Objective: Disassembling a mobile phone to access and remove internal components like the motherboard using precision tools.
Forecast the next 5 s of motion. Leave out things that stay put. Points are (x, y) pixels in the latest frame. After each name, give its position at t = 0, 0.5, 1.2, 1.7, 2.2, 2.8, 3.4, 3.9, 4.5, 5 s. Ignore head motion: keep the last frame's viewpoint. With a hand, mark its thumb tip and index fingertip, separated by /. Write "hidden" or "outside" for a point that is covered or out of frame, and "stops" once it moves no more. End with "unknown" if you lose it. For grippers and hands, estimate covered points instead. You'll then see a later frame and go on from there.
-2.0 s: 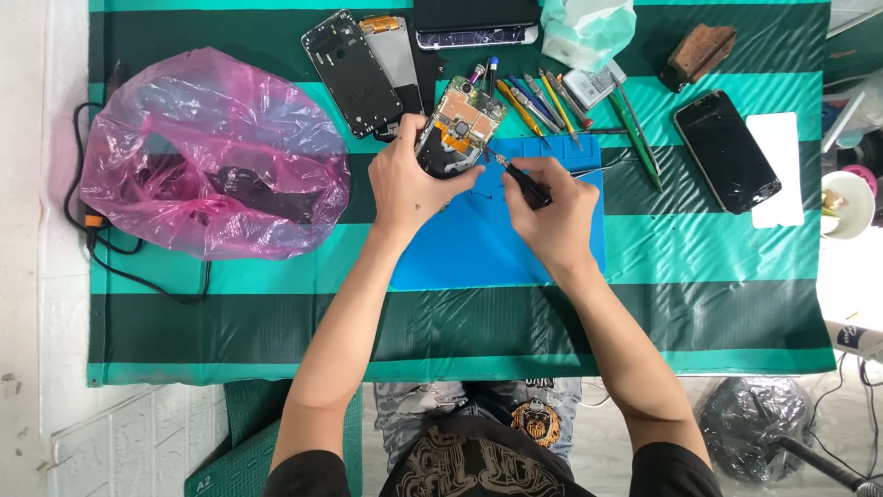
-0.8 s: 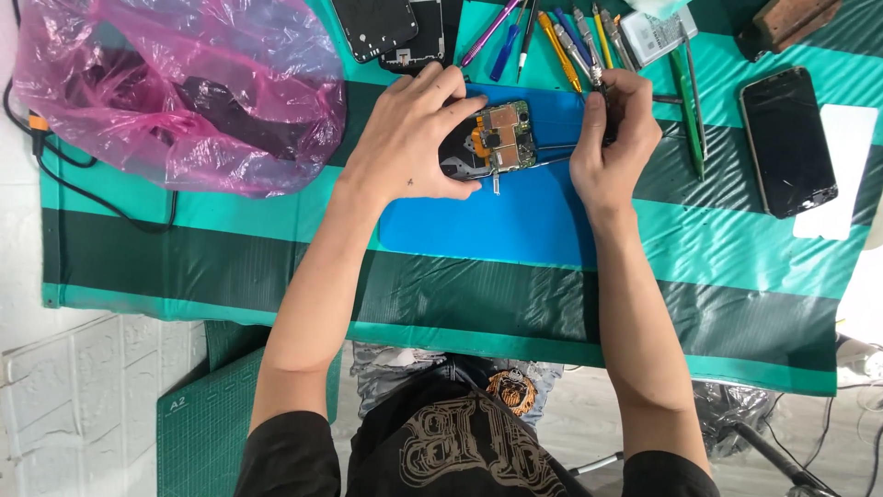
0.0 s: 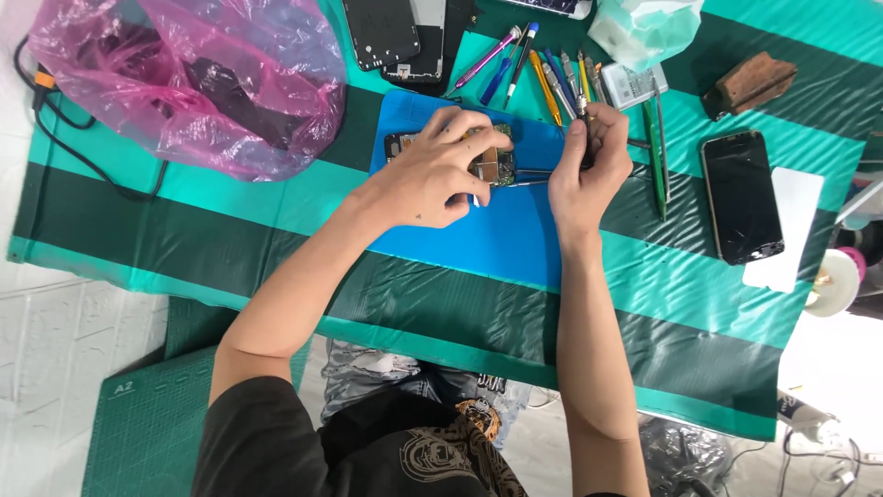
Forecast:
opened phone with exposed motherboard: (453, 155) (449, 157) (458, 153) (461, 158) (446, 174) (447, 177) stops
black precision screwdriver: (586, 127) (581, 138) (568, 144) (559, 141) (554, 138) (551, 141) (559, 147) stops
metal tweezers: (538, 177) (538, 177) (538, 177) (538, 177) (538, 177) (538, 177) (558, 179) (497, 202) stops
left hand: (465, 189)/(476, 205) (469, 192)/(467, 206) (467, 183)/(474, 187) (467, 167)/(471, 175) (458, 163)/(463, 181) (453, 175)/(467, 180) (449, 169)/(456, 185) (446, 167)/(453, 181) (448, 166)/(454, 181) (449, 175)/(453, 184)
right hand: (587, 123)/(581, 113) (584, 131)/(576, 121) (560, 139)/(562, 131) (551, 137)/(553, 126) (546, 134)/(549, 125) (569, 160)/(563, 156) (551, 182)/(553, 174) (496, 204)/(494, 203) stops

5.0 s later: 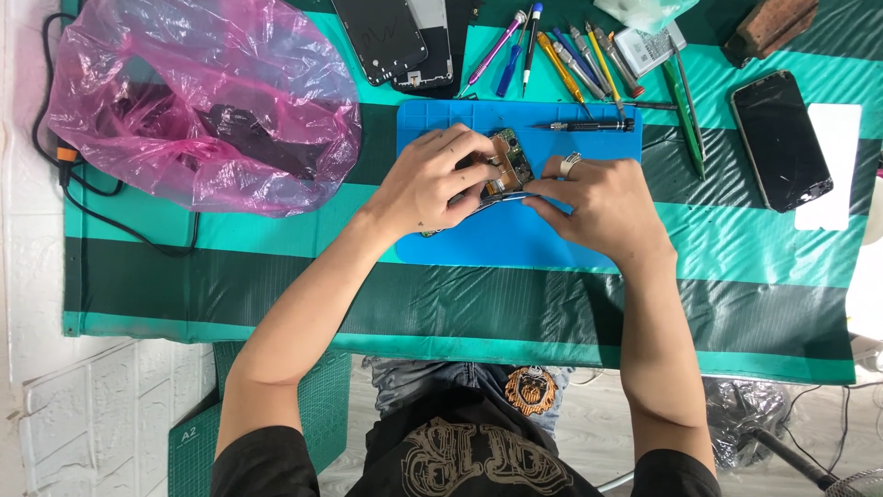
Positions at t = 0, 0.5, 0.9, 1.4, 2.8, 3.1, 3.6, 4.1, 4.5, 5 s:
metal tweezers: (535, 195) (535, 194) (534, 192) (535, 194) (554, 187) (578, 178) (589, 179) (592, 181) (593, 191) (593, 191)
left hand: (481, 174)/(485, 183) (484, 198)/(488, 184) (482, 201)/(490, 184) (480, 191)/(484, 192) (492, 178)/(491, 181) stops
right hand: (525, 196)/(524, 195) (526, 196)/(523, 195) (527, 195)/(527, 195) (526, 194)/(528, 193) (535, 193)/(547, 186) (565, 179)/(578, 174) (572, 183)/(591, 175) (568, 185)/(590, 171) (609, 129)/(606, 119) (597, 131)/(600, 112)

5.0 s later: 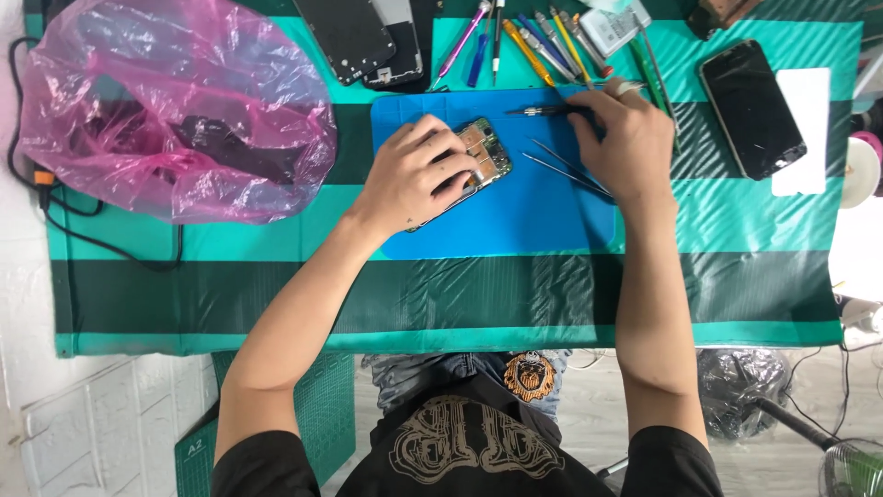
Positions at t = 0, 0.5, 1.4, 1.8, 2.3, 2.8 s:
black precision screwdriver: (559, 110) (566, 111) (537, 145) (514, 153) (498, 163) (498, 165)
left hand: (470, 163)/(472, 166) (470, 166)/(470, 166) (472, 170)/(470, 164) (468, 169)/(465, 184) stops
right hand: (572, 114)/(573, 95) (567, 117)/(571, 106) (539, 122)/(554, 140) (504, 162)/(537, 116) (483, 174)/(505, 148) (485, 176)/(504, 151)

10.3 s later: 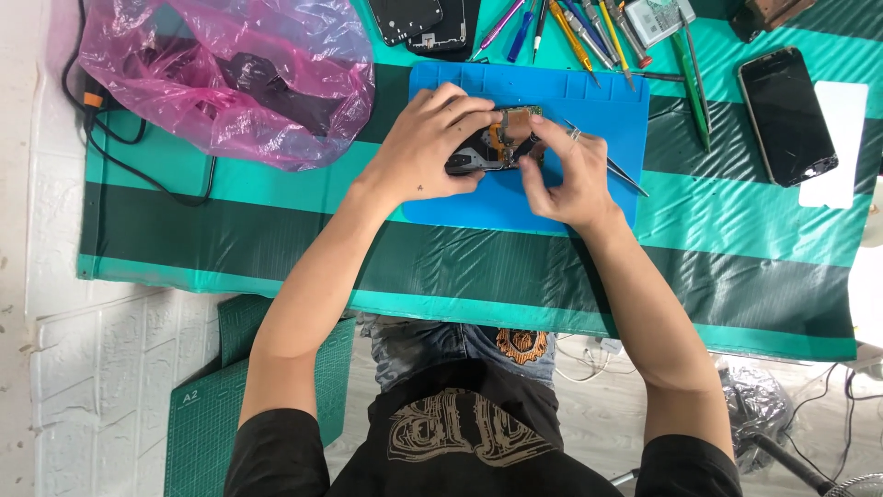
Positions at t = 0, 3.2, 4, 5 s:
left hand: (481, 172)/(497, 117) (430, 404)/(448, 418) (496, 170)/(513, 108) (496, 170)/(509, 116)

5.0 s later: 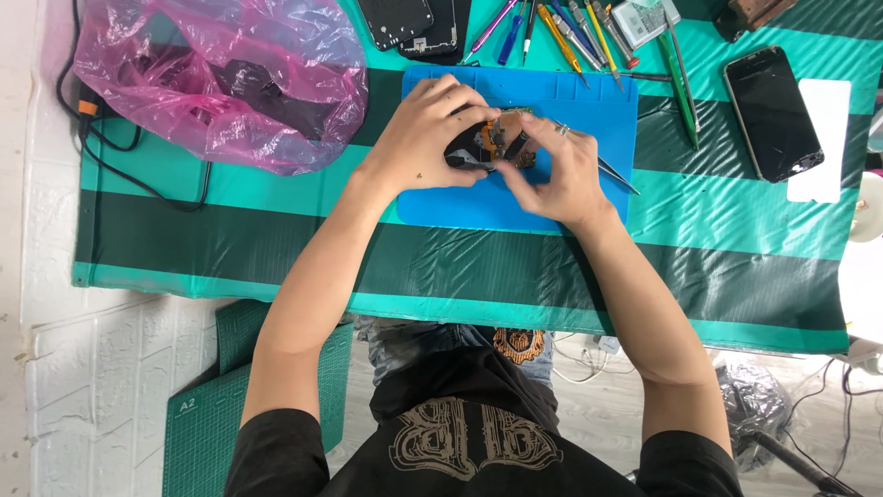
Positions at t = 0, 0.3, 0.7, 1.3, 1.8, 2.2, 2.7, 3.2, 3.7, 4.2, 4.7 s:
black precision screwdriver: (515, 146) (513, 149) (513, 145) (516, 147) (598, 96) (586, 81) (600, 74) (598, 78) (597, 95) (594, 135) (600, 134)
left hand: (485, 168)/(496, 114) (488, 166)/(499, 112) (487, 165)/(498, 110) (486, 166)/(497, 112) (497, 167)/(506, 111) (496, 125)/(503, 93) (504, 72)/(507, 77) (492, 70)/(495, 79) (502, 118)/(498, 109) (519, 151)/(512, 125) (522, 151)/(516, 131)
right hand: (497, 159)/(522, 120) (497, 159)/(519, 132) (502, 158)/(514, 128) (499, 159)/(523, 130) (598, 91)/(643, 60) (595, 71)/(630, 47) (615, 59)/(642, 38) (611, 64)/(646, 41) (614, 86)/(653, 60) (604, 137)/(664, 118) (616, 137)/(669, 118)

